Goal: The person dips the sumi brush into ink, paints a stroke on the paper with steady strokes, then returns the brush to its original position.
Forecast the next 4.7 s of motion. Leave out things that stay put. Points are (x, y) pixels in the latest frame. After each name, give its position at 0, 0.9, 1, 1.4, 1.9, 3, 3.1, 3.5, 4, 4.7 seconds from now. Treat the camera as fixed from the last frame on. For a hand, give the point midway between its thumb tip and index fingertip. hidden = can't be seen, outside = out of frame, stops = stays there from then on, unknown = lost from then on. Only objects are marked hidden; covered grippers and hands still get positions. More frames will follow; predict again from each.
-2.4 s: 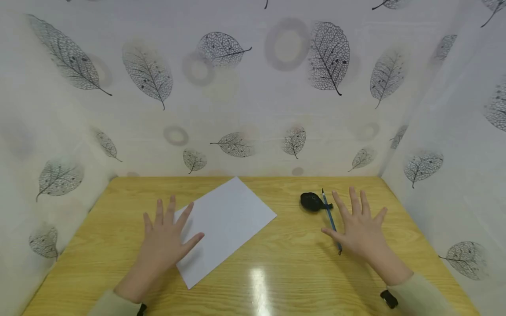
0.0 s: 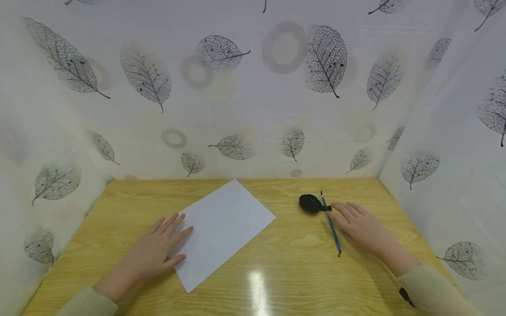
white sheet of paper: (217, 230) (217, 230) (217, 230) (218, 230) (221, 232) (226, 235) (227, 234) (227, 231) stops
blue sumi brush: (330, 222) (330, 222) (330, 222) (330, 223) (330, 222) (329, 218) (329, 218) (327, 215) (326, 210) (333, 199)
left hand: (188, 242) (185, 241) (185, 241) (185, 241) (190, 246) (202, 253) (204, 253) (208, 253) (212, 253) (214, 252)
right hand: (334, 222) (332, 224) (329, 223) (330, 225) (330, 227) (328, 221) (329, 220) (327, 216) (325, 210) (333, 197)

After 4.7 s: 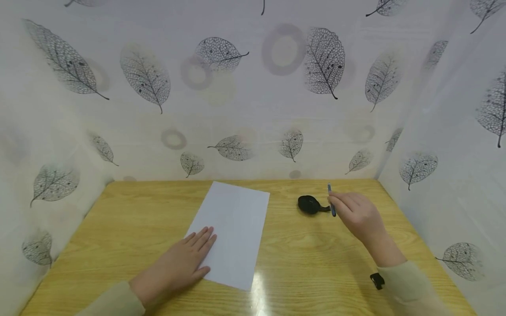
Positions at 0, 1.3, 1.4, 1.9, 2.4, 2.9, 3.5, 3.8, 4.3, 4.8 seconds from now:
white sheet of paper: (229, 232) (243, 231) (243, 231) (244, 231) stops
blue sumi brush: (331, 200) (340, 194) (341, 193) (339, 192) (334, 194) (334, 193) (339, 193) (344, 191) (347, 192) (352, 192)
left hand: (213, 253) (234, 255) (234, 255) (233, 254) (238, 256) (236, 258) (229, 259) (231, 260) unknown
right hand: (332, 198) (338, 194) (338, 193) (335, 193) (333, 195) (332, 194) (338, 191) (342, 189) (345, 190) (351, 189)

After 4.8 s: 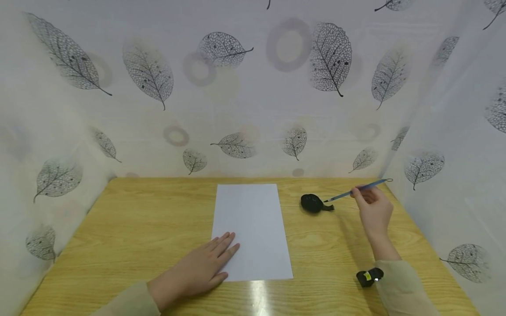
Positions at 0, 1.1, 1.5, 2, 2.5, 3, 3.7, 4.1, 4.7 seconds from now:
blue sumi brush: (357, 191) (356, 191) (357, 193) (356, 192) (359, 193) (358, 189) (343, 184) (332, 183) (317, 181)
right hand: (355, 189) (355, 189) (355, 190) (355, 191) (358, 190) (356, 187) (340, 183) (331, 180) (317, 179)

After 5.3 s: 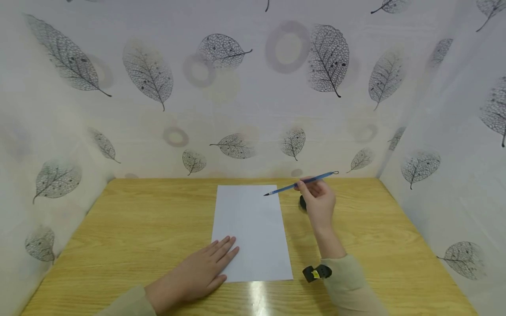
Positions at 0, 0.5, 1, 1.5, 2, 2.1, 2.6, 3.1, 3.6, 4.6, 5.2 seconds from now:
blue sumi brush: (300, 183) (286, 188) (278, 192) (271, 196) (267, 199) (266, 199) (263, 201) (260, 203) (261, 203) (263, 203) (267, 202)
right hand: (299, 182) (285, 186) (276, 191) (269, 195) (264, 198) (263, 198) (260, 200) (258, 202) (257, 204) (260, 203) (265, 202)

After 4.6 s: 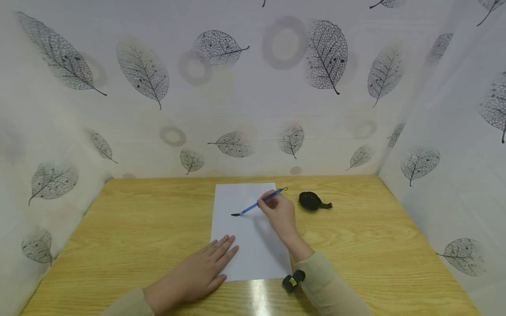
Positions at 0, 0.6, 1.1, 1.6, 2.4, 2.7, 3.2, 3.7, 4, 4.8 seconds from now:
blue sumi brush: (262, 202) (266, 201) (275, 201) (285, 201) (291, 201) (292, 201) stops
right hand: (258, 202) (264, 201) (272, 200) (282, 200) (288, 200) (289, 200) stops

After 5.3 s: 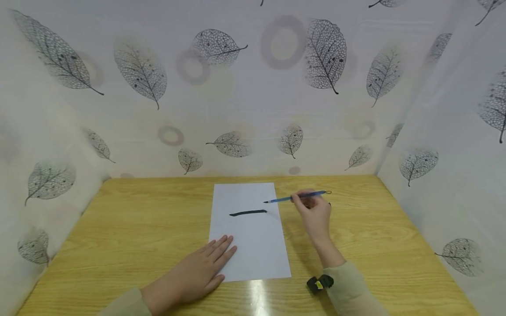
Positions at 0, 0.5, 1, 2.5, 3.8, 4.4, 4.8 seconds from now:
blue sumi brush: (296, 197) (299, 192) (307, 187) (322, 189) (322, 202) (325, 206) (327, 208)
right hand: (293, 196) (296, 191) (303, 187) (317, 186) (317, 199) (321, 206) (325, 208)

